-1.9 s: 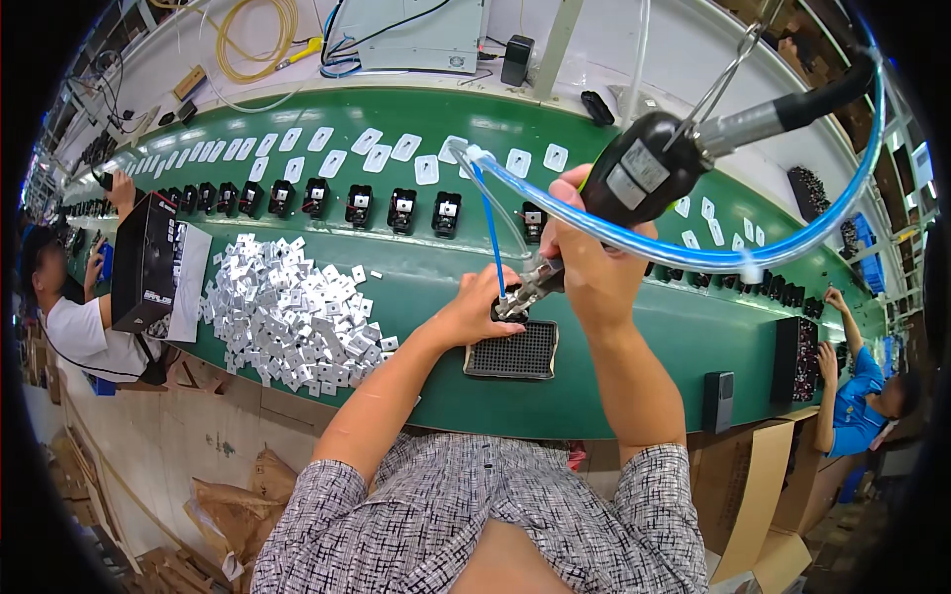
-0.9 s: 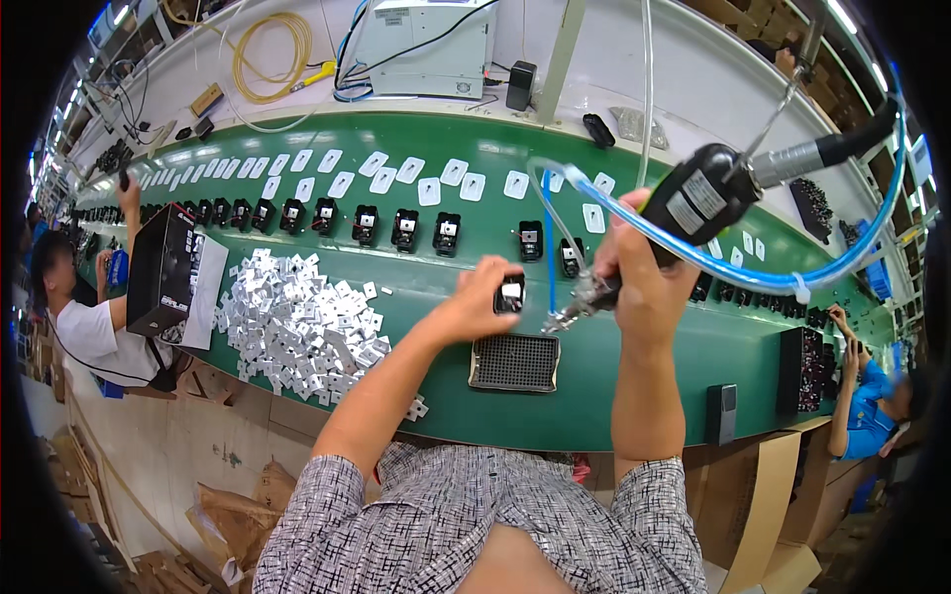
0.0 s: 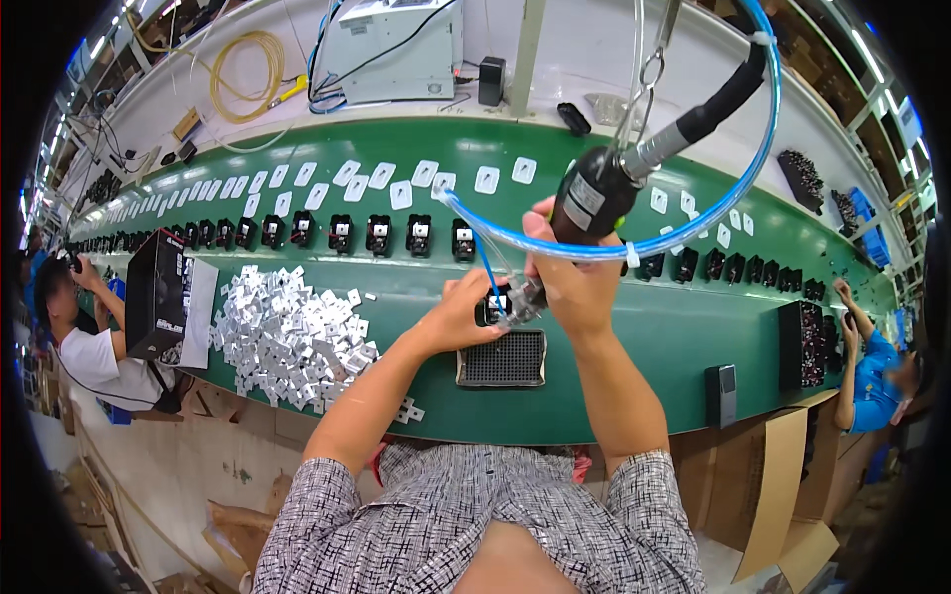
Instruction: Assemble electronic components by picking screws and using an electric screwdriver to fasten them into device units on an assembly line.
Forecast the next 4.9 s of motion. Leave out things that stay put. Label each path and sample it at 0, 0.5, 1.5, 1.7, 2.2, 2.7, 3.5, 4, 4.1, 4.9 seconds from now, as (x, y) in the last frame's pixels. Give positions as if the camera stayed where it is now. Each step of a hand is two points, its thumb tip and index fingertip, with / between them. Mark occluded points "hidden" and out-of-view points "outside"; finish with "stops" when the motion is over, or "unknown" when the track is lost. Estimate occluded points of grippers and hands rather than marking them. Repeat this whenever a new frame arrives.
black electric screwdriver: (590, 203) (541, 210) (536, 212) (526, 208) (562, 203) (545, 207) (635, 250) (570, 183) (552, 194) (539, 207)
black device housing: (493, 307) (483, 312) (483, 314) (483, 313) (479, 315) (481, 311) (464, 269) (454, 243) stops
black device housing: hidden hidden hidden hidden hidden hidden (525, 245) (489, 312) (488, 313) (482, 314)
left hand: (504, 332)/(504, 280) (501, 343)/(497, 287) (501, 340)/(498, 293) (504, 339)/(501, 295) (503, 339)/(498, 310) (503, 339)/(499, 298) (521, 257)/(522, 217) (507, 338)/(500, 292) (510, 342)/(499, 298) (507, 340)/(496, 301)
right hand: (528, 226)/(537, 212) (487, 237)/(494, 219) (484, 234)/(488, 225) (483, 230)/(490, 221) (505, 230)/(512, 218) (505, 232)/(508, 222) (586, 269)/(597, 255) (508, 218)/(517, 201) (496, 221)/(503, 204) (483, 234)/(492, 223)

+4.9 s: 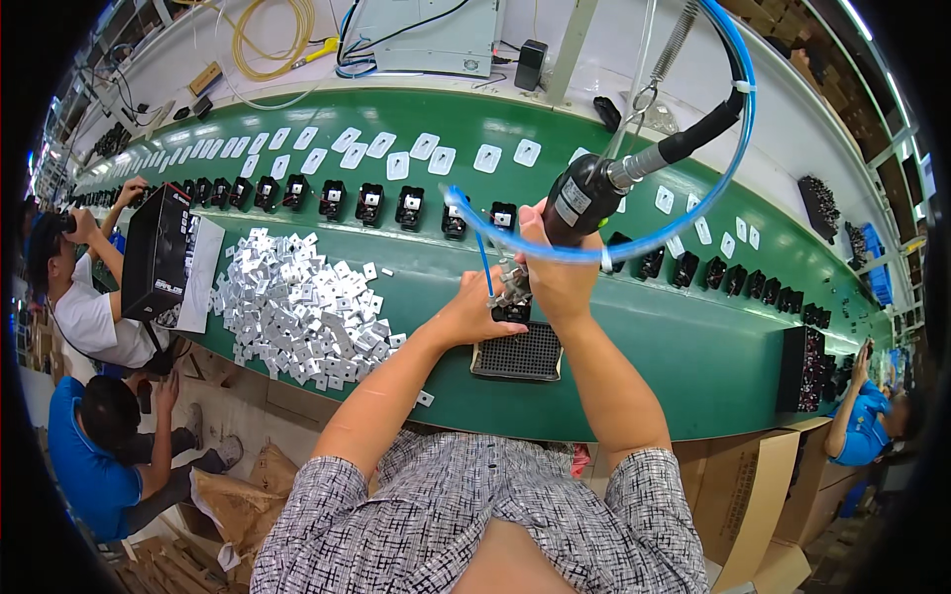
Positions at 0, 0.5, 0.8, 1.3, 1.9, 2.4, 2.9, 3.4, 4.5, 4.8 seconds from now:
black electric screwdriver: (580, 202) (614, 200) (609, 209) (718, 195) (695, 266) (652, 237) (593, 205) (584, 213) (593, 223) (698, 216)
black device housing: (511, 304) (510, 308) (510, 306) (522, 286) hidden hidden (509, 239) stops
black device housing: hidden hidden hidden (579, 244) (515, 293) (467, 329) (494, 313) (500, 311) (507, 316) (522, 303)
left hand: (522, 331)/(515, 290) (521, 330)/(522, 282) (520, 330)/(520, 281) (520, 306)/(525, 257) (565, 249)/(567, 234) (526, 334)/(522, 276) (518, 343)/(509, 290) (514, 344)/(504, 293) (510, 339)/(509, 290) (515, 321)/(517, 275)
right hand: (521, 222)/(530, 212) (550, 217)/(557, 203) (545, 228)/(553, 216) (642, 210)/(644, 197) (640, 273)/(643, 260) (618, 232)/(614, 214) (531, 223)/(539, 207) (524, 230)/(532, 219) (533, 240)/(542, 231) (622, 235)/(628, 214)

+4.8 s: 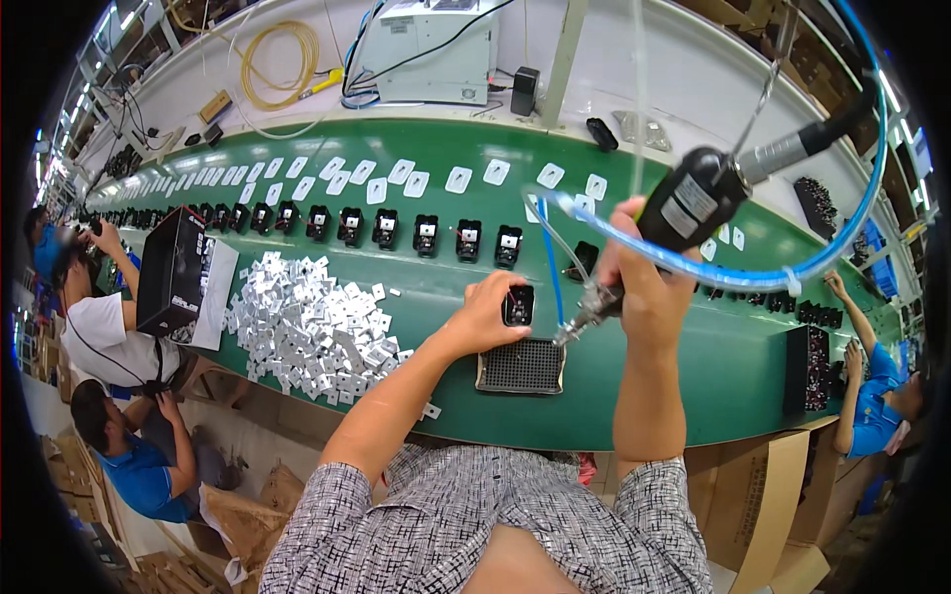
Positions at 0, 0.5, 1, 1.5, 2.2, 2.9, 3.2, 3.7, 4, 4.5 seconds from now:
black electric screwdriver: (688, 205) (684, 282) (665, 282) (584, 217) (579, 224) (580, 225) (578, 226) (582, 214) (617, 213) (598, 236)
black device housing: (517, 304) (552, 255) (510, 251) stops
black device housing: (584, 260) (584, 260) (565, 285) (516, 323) stops
left hand: (526, 331)/(525, 284) (549, 271)/(560, 235) (560, 308)/(572, 269) (527, 355)/(521, 307) stops
right hand: (612, 230)/(618, 210) (639, 292)/(651, 276) (618, 297)/(630, 277) (533, 239)/(541, 223) (528, 245)/(534, 231) (528, 247)/(534, 232) (527, 249)/(532, 234) (539, 230)/(547, 213) (556, 237)/(564, 217) (541, 256)/(550, 240)

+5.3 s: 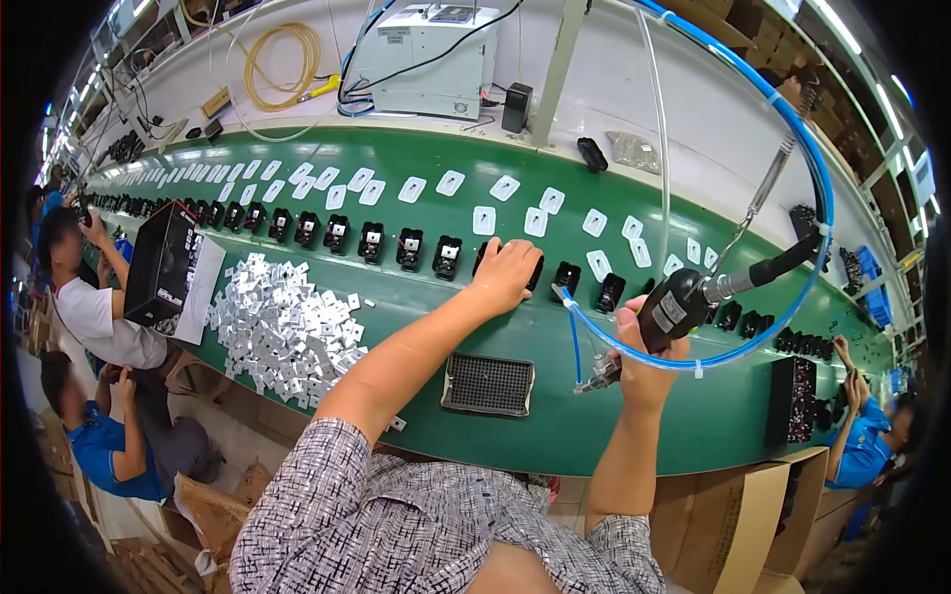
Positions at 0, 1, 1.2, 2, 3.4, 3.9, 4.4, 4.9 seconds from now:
black electric screwdriver: (670, 310) (590, 216) (560, 224) (544, 234) (570, 231) (671, 193) (702, 312) (693, 301)
black device housing: (529, 272) (492, 264) stops
black device housing: (566, 279) (482, 341) (489, 345) (487, 344) (486, 348) (495, 343) (550, 281) (542, 276)
left hand: (527, 294)/(539, 255) (499, 369)/(499, 316) (499, 373)/(497, 323) (500, 371)/(493, 325) (500, 369)/(502, 323) (503, 363)/(504, 317) (542, 295)/(554, 258) (573, 301)/(590, 268)
right hand: (620, 318)/(631, 306) (524, 243)/(533, 218) (499, 251)/(508, 228) (486, 259)/(497, 245) (514, 256)/(522, 249) (597, 221)/(600, 209) (650, 326)/(660, 310) (652, 319)/(663, 301)

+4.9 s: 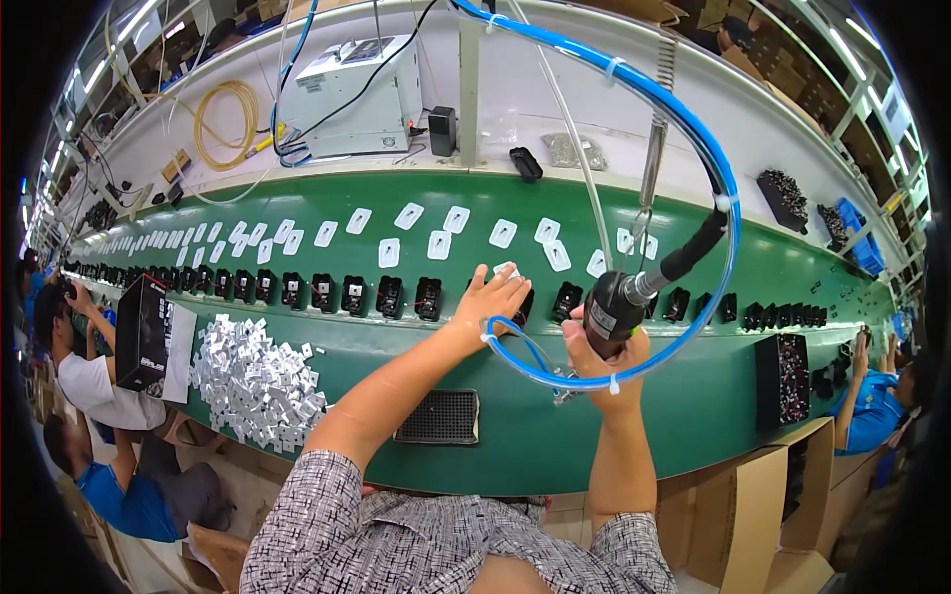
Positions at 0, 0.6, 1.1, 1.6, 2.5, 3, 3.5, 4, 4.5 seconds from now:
black electric screwdriver: (612, 312) (533, 308) (458, 282) (462, 290) (467, 286) (453, 280) (608, 341) (610, 341) (563, 319)
black device housing: (460, 304) (428, 302) stops
black device housing: (520, 307) (402, 370) (393, 375) (388, 375) (386, 375) (395, 379) (488, 304) (478, 306) (467, 308)
black device housing: (566, 303) (566, 303) (566, 303) (566, 303) (566, 303) (566, 303) (566, 303) (566, 303) (452, 362)
left hand: (515, 315)/(525, 281) (448, 396)/(445, 345) (455, 405)/(446, 354) (455, 407)/(445, 355) (454, 402)/(450, 353) (452, 401)/(448, 355) (504, 329)/(510, 288) (522, 317)/(533, 279) (478, 381)/(479, 334)
right hand: (568, 337)/(579, 316) (482, 321)/(492, 303) (405, 302)/(412, 288) (411, 309)/(415, 298) (413, 307)/(418, 302) (416, 304)/(422, 289) (549, 355)/(565, 339) (559, 357)/(574, 339) (508, 341)/(520, 321)

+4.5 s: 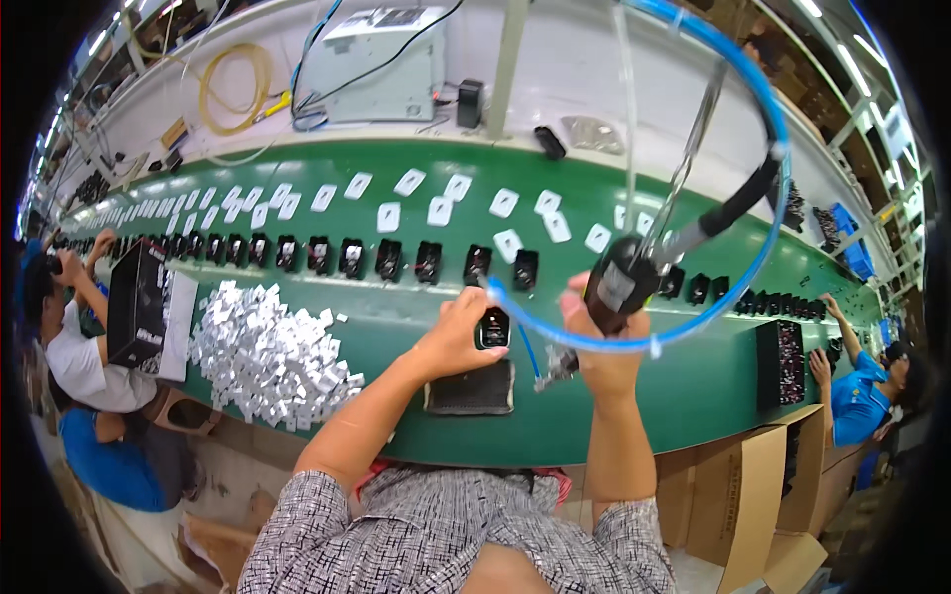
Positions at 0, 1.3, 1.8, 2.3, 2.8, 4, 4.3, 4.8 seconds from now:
black electric screwdriver: (620, 284) (509, 244) (512, 242) (509, 235) (538, 244) (669, 316) (660, 318) (623, 293)
black device housing: (493, 328) (463, 344) (465, 344) (463, 345) (462, 346) (540, 277) stops
black device housing: (619, 285) (619, 285) (619, 285) (619, 285) (619, 285) (619, 285) (615, 293) (514, 357)
left hand: (504, 350)/(507, 302) (479, 373)/(472, 319) (478, 371)/(469, 321) (479, 367)/(473, 319) (479, 367)/(476, 321) (535, 296)/(542, 256) (566, 297)/(582, 257) (508, 354)/(513, 305)
right hand: (566, 303)/(577, 284) (458, 270)/(466, 256) (460, 267)/(467, 254) (467, 252)/(474, 237) (476, 268)/(485, 256) (623, 334)/(636, 313) (616, 341)/(629, 317) (571, 309)/(577, 289)

